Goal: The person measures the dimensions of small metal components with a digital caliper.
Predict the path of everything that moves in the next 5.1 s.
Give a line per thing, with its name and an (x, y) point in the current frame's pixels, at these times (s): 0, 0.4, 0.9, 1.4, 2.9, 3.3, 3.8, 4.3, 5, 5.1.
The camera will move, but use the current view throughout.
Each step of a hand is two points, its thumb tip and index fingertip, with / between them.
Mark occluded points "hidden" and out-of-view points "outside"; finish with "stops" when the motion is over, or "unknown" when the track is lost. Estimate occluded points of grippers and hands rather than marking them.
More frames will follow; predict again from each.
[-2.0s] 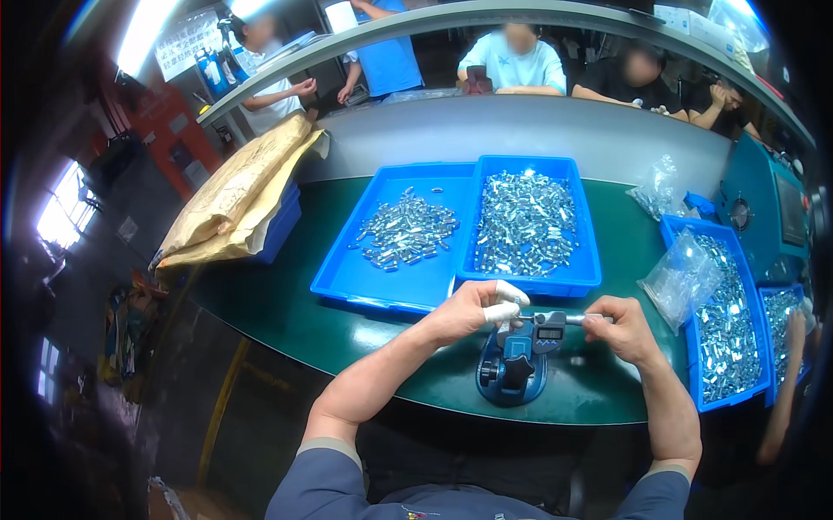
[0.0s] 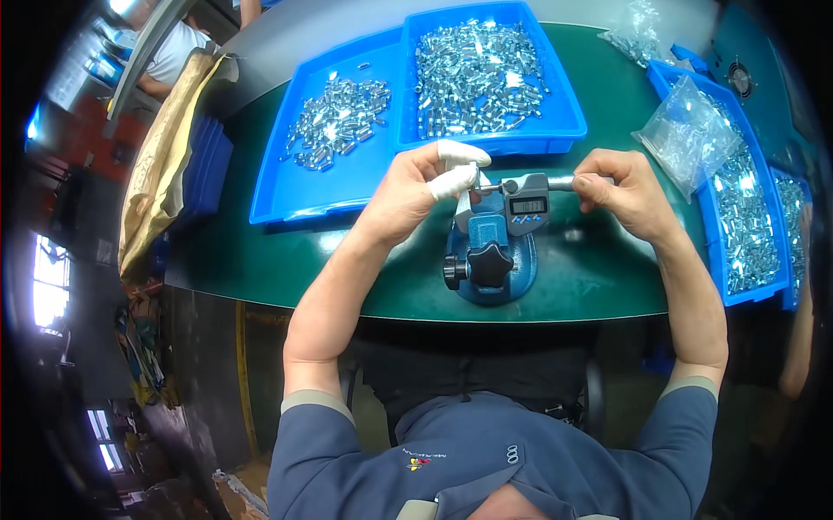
small silver metal pin: hidden hidden hidden hidden hidden (458, 105) (445, 128) (459, 139) (467, 137) (468, 138)
left hand: (474, 173)/(484, 161) (473, 175)/(483, 161) (471, 165)/(482, 154) (468, 167)/(478, 156) (428, 91)/(432, 84) (458, 115)/(455, 104) (440, 137)/(444, 124) (454, 143)/(462, 132) (461, 132)/(470, 126) (462, 130)/(471, 124)
right hand: (577, 180)/(580, 190) (575, 184)/(580, 190) (576, 175)/(582, 189) (575, 177)/(580, 192) (569, 184)/(571, 186) (573, 188)/(575, 190) (577, 172)/(575, 182) (626, 107)/(601, 132) (623, 108)/(606, 127) (622, 107)/(606, 127)

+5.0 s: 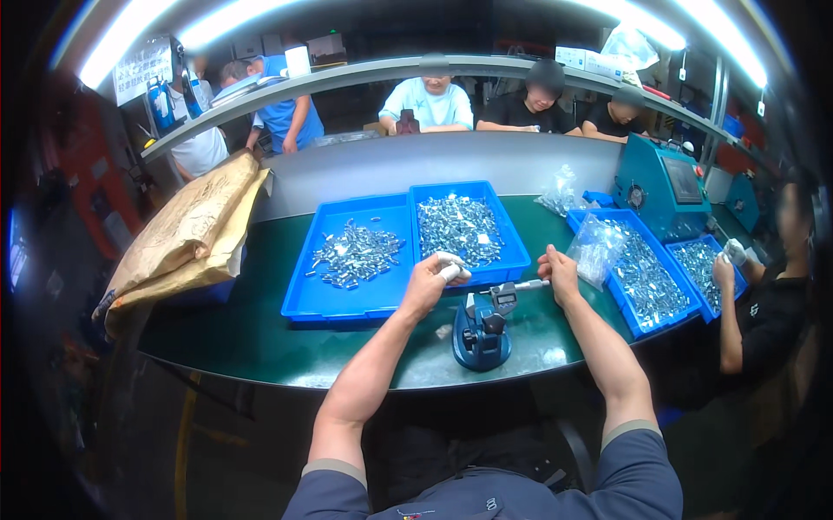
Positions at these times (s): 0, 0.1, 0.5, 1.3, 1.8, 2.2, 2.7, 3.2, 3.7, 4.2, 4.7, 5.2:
small silver metal pin: (459, 270) (460, 271) (463, 269) (436, 286) (459, 290) (468, 293) stops
left hand: (456, 267)/(461, 263) (457, 266)/(462, 262) (459, 269)/(465, 264) (439, 285)/(440, 283) (458, 292)/(462, 286) (464, 288)/(472, 286) (470, 290)/(475, 283) (472, 291)/(476, 283) (471, 289)/(474, 282) stops
right hand: (550, 245)/(540, 260) (549, 244)/(540, 260) (541, 247)/(535, 265) (526, 244)/(520, 261) (533, 242)/(528, 258) (547, 237)/(538, 256) (545, 268)/(532, 289) (535, 282)/(533, 294) stops

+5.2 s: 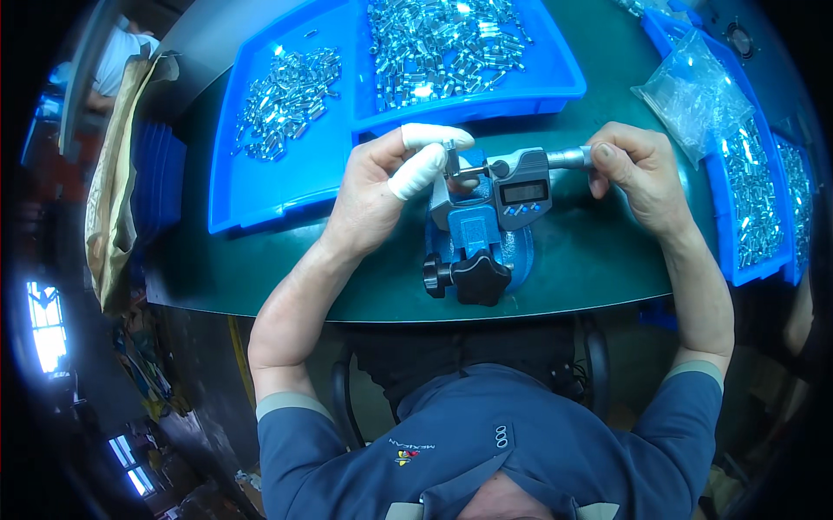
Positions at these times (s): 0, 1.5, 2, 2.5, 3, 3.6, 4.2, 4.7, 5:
right hand: (594, 149)/(587, 169) (595, 147)/(586, 171) (588, 155)/(579, 150) (594, 147)/(587, 164) (591, 151)/(583, 161) (588, 153)/(582, 161) (590, 150)/(587, 168) (587, 156)/(582, 163) (586, 159)/(580, 155)

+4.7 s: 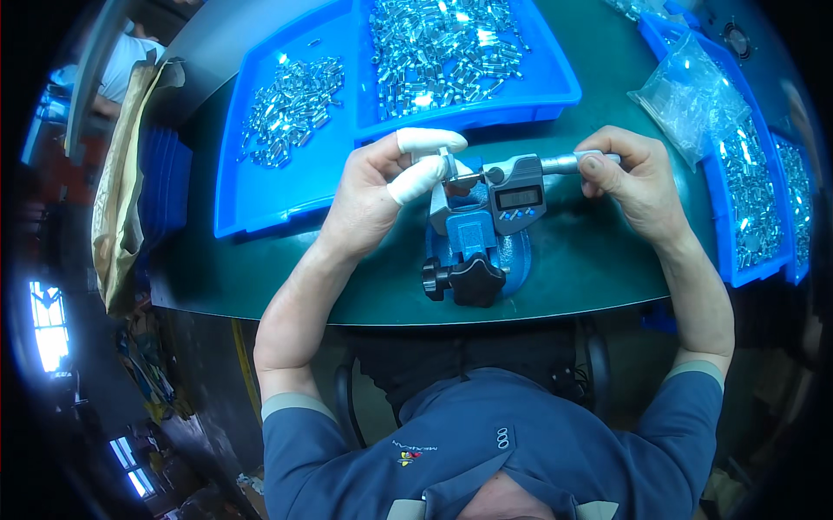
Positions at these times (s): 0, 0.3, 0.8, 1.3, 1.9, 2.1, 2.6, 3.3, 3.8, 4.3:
small silver metal pin: hidden hidden hidden hidden hidden hidden (419, 107) (441, 164) stops
left hand: (446, 166)/(456, 143) (449, 166)/(454, 143) (449, 164)/(456, 145) (444, 160)/(454, 140) (393, 92)/(395, 68) (403, 97)/(401, 80) (413, 118)/(410, 98) (430, 174)/(442, 143) (432, 175)/(445, 145) (434, 168)/(449, 143)

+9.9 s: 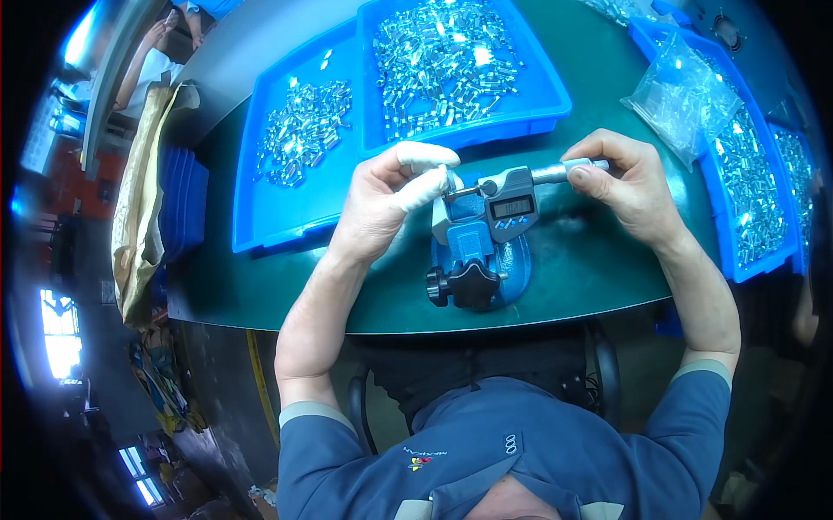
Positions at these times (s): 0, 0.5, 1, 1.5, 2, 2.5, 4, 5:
small silver metal pin: (449, 182) (449, 181) (448, 178) (380, 128) hidden hidden hidden hidden
left hand: (444, 178)/(450, 159) (440, 170)/(452, 155) (443, 172)/(454, 157) (369, 127)/(368, 106) (360, 136)/(350, 118) (373, 130)/(361, 113) (383, 132)/(375, 115) (412, 138)/(407, 118)

